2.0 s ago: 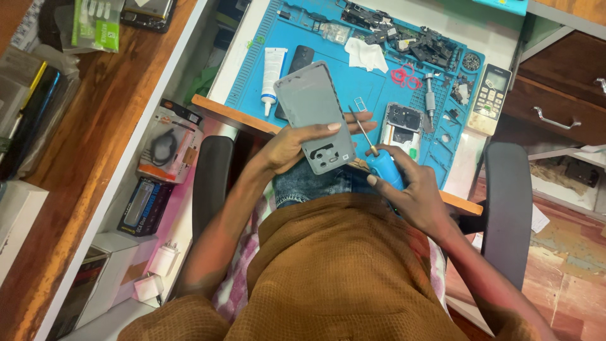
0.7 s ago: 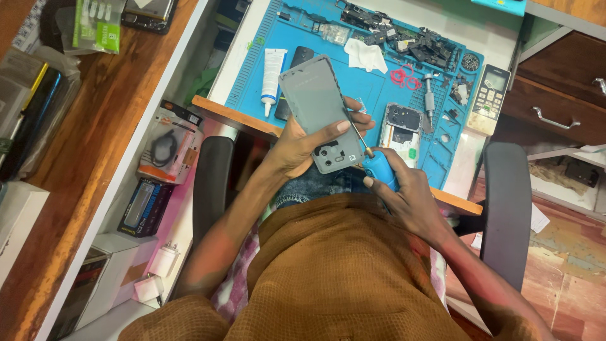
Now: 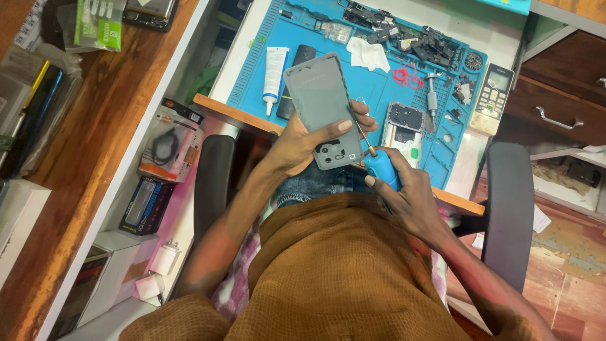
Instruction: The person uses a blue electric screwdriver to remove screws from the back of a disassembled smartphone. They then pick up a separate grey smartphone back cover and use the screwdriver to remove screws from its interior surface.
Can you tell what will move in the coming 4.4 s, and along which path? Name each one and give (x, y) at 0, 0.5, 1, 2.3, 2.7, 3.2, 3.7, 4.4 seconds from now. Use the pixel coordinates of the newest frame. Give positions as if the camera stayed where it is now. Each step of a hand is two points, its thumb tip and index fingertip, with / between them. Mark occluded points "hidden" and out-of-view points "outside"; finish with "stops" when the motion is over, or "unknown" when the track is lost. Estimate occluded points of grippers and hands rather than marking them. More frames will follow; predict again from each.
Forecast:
grey smartphone back cover: (325, 111) (328, 113) (329, 113) (337, 117) (342, 117) (344, 122) (340, 130) (349, 137)
left hand: (349, 127)/(361, 109) (350, 127)/(364, 111) (351, 127)/(364, 108) (359, 130)/(373, 115) (364, 132)/(381, 106) (362, 130)/(371, 90) (349, 121)/(367, 94) (361, 129)/(376, 100)
right hand: (368, 178)/(371, 152) (369, 176)/(372, 152) (369, 175)/(373, 151) (371, 173)/(376, 150) (374, 170)/(381, 144) (375, 169)/(381, 145) (374, 174)/(374, 149) (376, 169)/(383, 145)

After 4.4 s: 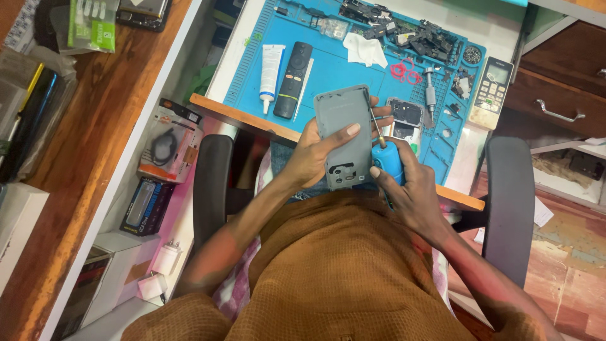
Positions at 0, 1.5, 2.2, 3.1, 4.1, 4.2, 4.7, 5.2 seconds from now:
grey smartphone back cover: (345, 136) (349, 148) (345, 150) (334, 141) (344, 151) (344, 151) (344, 154) (343, 158)
blue electric screwdriver: (387, 161) (402, 157) (392, 158) (389, 161) (386, 164) stops
left hand: (357, 128)/(371, 99) (365, 138)/(374, 90) (353, 119)/(377, 103) (332, 106)/(358, 85) (354, 120)/(377, 108) (352, 120)/(377, 109) (353, 124)/(379, 113) (351, 130)/(377, 130)
right hand: (373, 168)/(380, 144) (384, 164)/(396, 136) (377, 167)/(382, 143) (375, 172)/(381, 143) (373, 175)/(377, 139) (372, 176)/(377, 140) (373, 176)/(381, 151) (375, 181)/(378, 155)

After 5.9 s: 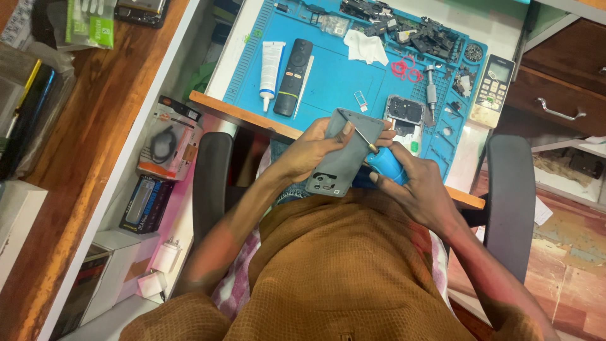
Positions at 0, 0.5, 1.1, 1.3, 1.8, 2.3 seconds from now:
left hand: (353, 127)/(373, 128) (350, 124)/(365, 126) (348, 117)/(377, 112) (345, 117)/(376, 109) (348, 115)/(374, 109) (351, 112)/(381, 106)

